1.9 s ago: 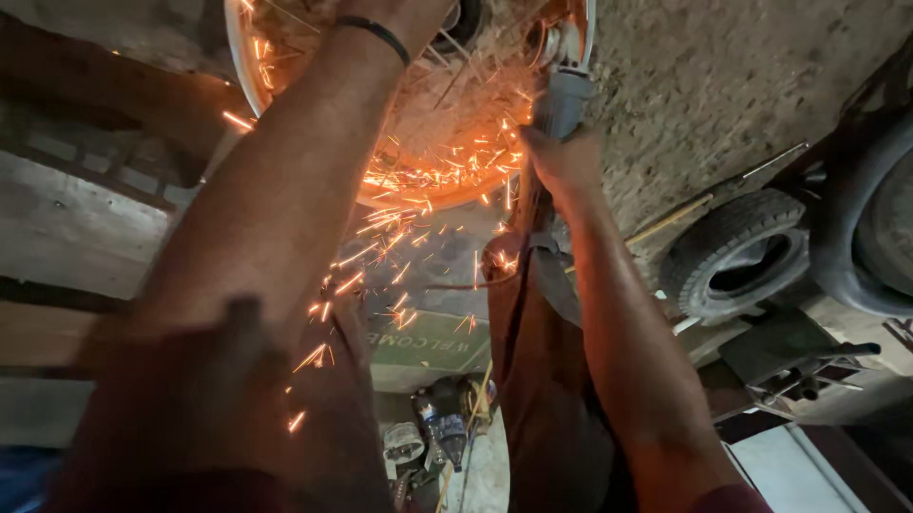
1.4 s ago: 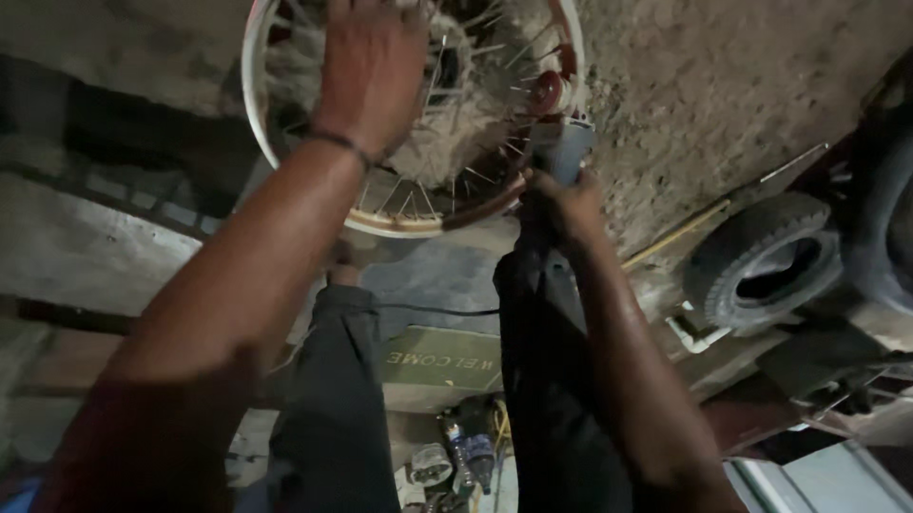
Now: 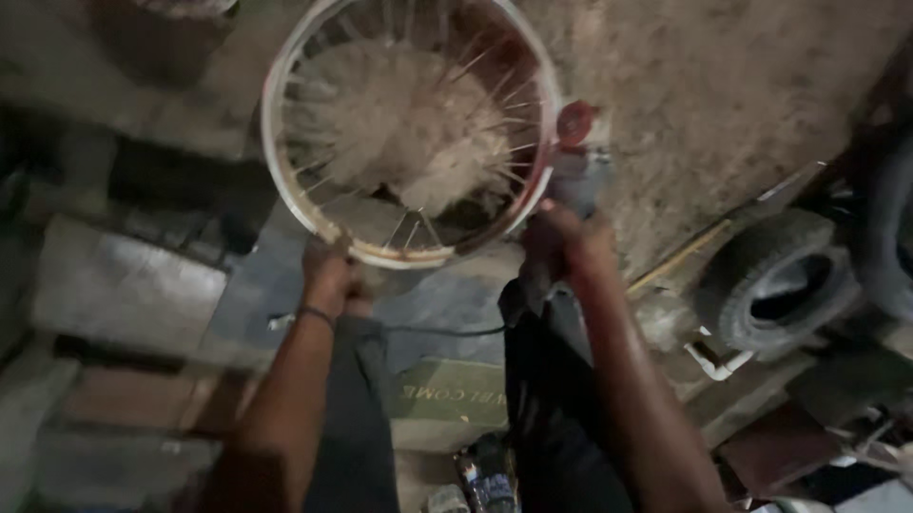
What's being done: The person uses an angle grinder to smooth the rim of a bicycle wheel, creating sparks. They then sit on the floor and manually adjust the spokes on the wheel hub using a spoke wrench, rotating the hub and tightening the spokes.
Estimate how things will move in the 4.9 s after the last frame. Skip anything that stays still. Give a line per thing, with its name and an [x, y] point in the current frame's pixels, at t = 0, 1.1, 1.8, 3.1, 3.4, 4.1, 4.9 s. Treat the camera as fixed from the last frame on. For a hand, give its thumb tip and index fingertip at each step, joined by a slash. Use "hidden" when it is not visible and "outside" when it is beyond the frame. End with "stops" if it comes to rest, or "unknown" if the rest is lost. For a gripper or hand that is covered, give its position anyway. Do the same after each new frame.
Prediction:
grey angle grinder with red disc: [565, 192] [508, 241] [297, 277] hidden hidden [150, 95] [150, 95]
red and silver rim with cut spokes: [411, 121] outside stops
left hand: [358, 231]/[341, 219] [448, 329]/[448, 278] [366, 329]/[340, 312] unknown
right hand: [547, 205]/[548, 200] [486, 229]/[482, 235] [307, 298]/[319, 283] [401, 308]/[416, 278] [446, 455]/[451, 409] [705, 314]/[708, 307] outside

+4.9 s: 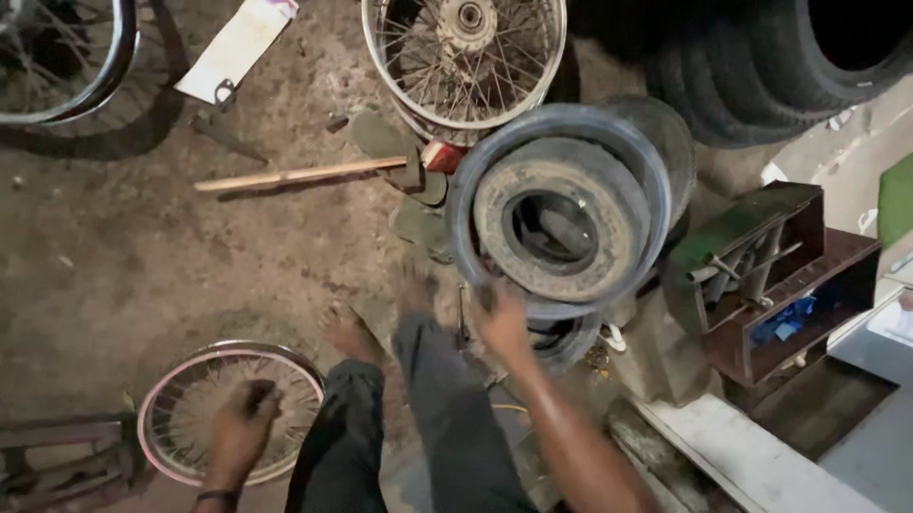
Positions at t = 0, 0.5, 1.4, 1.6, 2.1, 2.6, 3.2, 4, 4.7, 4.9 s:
red and silver rim with cut spokes: [233, 416] [233, 416] [233, 416] [233, 416] [233, 416] [233, 416] [233, 416] [279, 434] [230, 473] [230, 473]
stack of spoked wheel and rim: [464, 43] [472, 70] [480, 62] [445, 87] [371, 296] [386, 316] [411, 320] [410, 342] stops
left hand: [279, 392]/[273, 387] [312, 457]/[312, 461] [338, 506]/[338, 512] [337, 491]/[336, 492] outside outside outside outside outside outside
right hand: [469, 291]/[480, 279] [455, 95]/[484, 94] [509, 63]/[511, 71] [499, 116]/[501, 115] [430, 325]/[431, 311] [422, 358]/[421, 335] [456, 367]/[455, 346] [318, 436]/[294, 430] [324, 495]/[306, 490] [304, 487]/[283, 480]

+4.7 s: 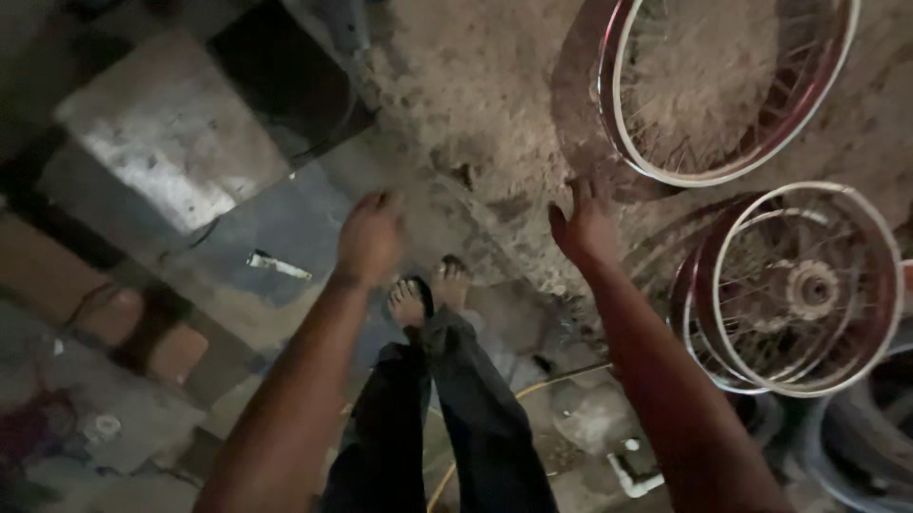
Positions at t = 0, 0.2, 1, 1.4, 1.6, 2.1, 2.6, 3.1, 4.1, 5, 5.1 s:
left hand: [414, 213]/[406, 188] [466, 123]/[468, 88] [508, 80]/[497, 26] outside outside outside outside outside outside outside outside
right hand: [550, 198]/[568, 169] [542, 161]/[572, 129] [543, 156]/[562, 142] [623, 59]/[619, 53] outside outside outside/[494, 26] outside outside outside outside

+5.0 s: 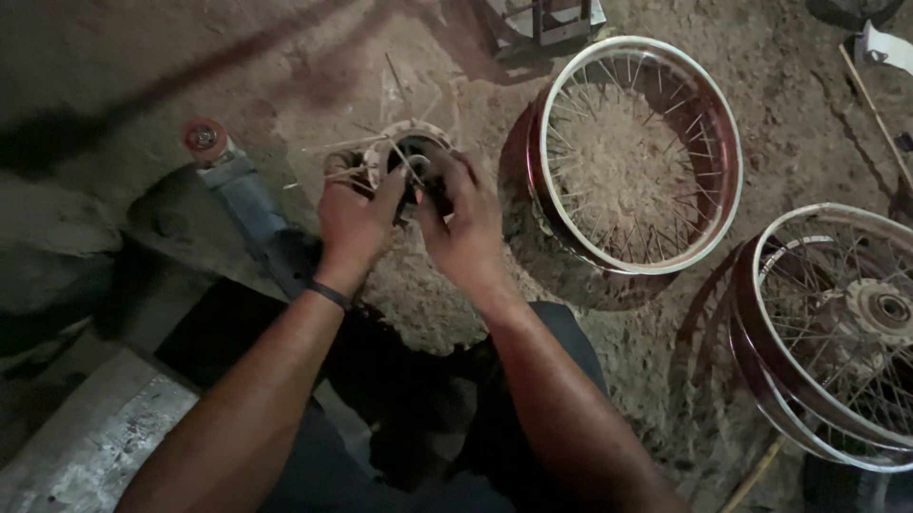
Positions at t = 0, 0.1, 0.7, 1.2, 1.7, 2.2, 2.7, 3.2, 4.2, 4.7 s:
wheel hub with cut spoke stubs: [411, 168] [426, 177] [374, 147] [410, 165] [395, 149] [373, 144] [365, 147] [384, 147] [410, 185] [400, 163]
left hand: [398, 174]/[377, 161] [407, 173]/[390, 166] [348, 150]/[347, 144] [393, 168]/[363, 162] [375, 156]/[352, 150] [351, 151]/[343, 149] [341, 146]/[330, 168] [367, 150]/[361, 162] [386, 203]/[335, 175] [374, 176]/[344, 162]
right hand: [423, 194]/[428, 157] [422, 197]/[423, 168] [446, 183]/[431, 164] [442, 184]/[447, 163] [462, 175]/[465, 165] [410, 224]/[419, 193] [416, 208]/[436, 191] [412, 213]/[423, 203] [410, 229]/[424, 212] [436, 222]/[445, 222]

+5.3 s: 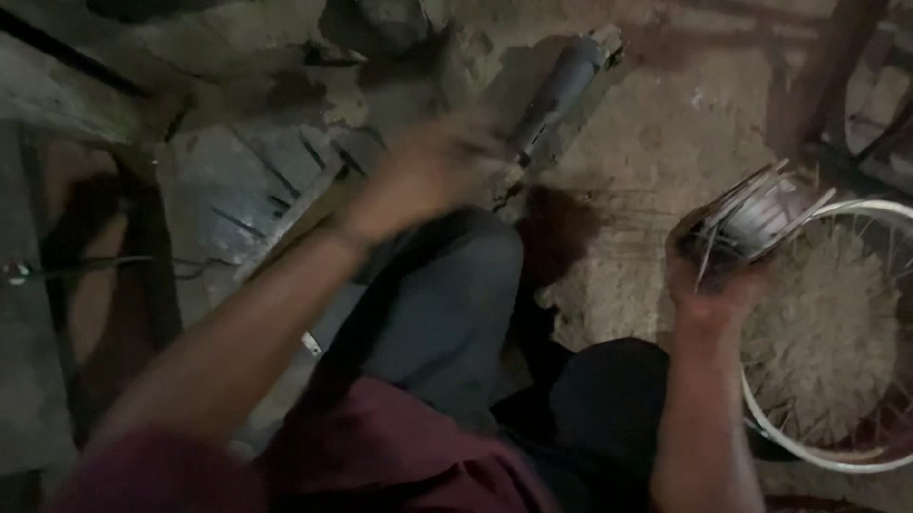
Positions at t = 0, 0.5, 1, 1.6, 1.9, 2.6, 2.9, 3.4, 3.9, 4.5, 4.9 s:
wheel hub with cut spoke stubs: [749, 221] [721, 192] [712, 208] [677, 166] [642, 191] [620, 177] [623, 181] [624, 155] [652, 172] [656, 156] [633, 130]
low square grey stool: [297, 217] [302, 157] [342, 129] [423, 120] stops
left hand: [486, 194]/[477, 156] [261, 144]/[253, 132] [291, 84]/[287, 66] [518, 74]/[506, 45] [659, 177]/[641, 146] [624, 156]/[584, 134] [609, 165]/[584, 143] [631, 127]/[627, 101] [631, 139]/[633, 101] [641, 110]/[626, 117] [639, 99]/[620, 100]
right hand: [778, 224]/[744, 203] [749, 209]/[720, 185] [741, 222]/[724, 193] [687, 180]/[743, 162] [665, 191]/[687, 182] [665, 203]/[687, 205] [681, 218]/[693, 218] [709, 214]/[718, 212] [699, 203]/[740, 188] [670, 194]/[723, 160] [651, 208]/[661, 216]

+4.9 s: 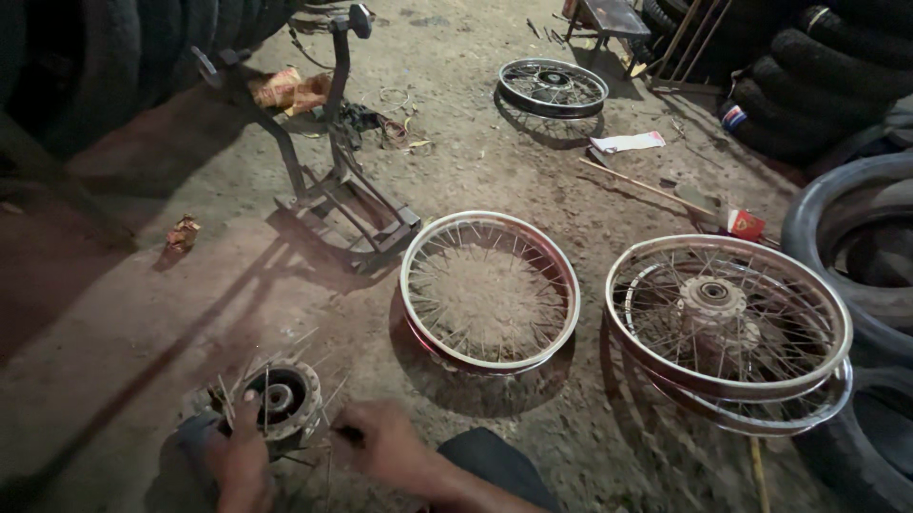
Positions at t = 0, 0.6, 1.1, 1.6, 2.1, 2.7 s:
wheel hub with cut spoke stubs: [278, 400] [289, 399] [293, 404] [294, 392] [291, 393] [310, 392]
left hand: [252, 396]/[248, 404] [272, 396]/[249, 424] [261, 398]/[268, 404] [258, 394]/[263, 394] [262, 392]/[271, 385] [283, 392]/[275, 396]
right hand: [331, 438]/[342, 429] [336, 444]/[336, 429] [330, 451]/[315, 441] [345, 445]/[342, 423] [337, 425]/[358, 410] [339, 414]/[345, 396]

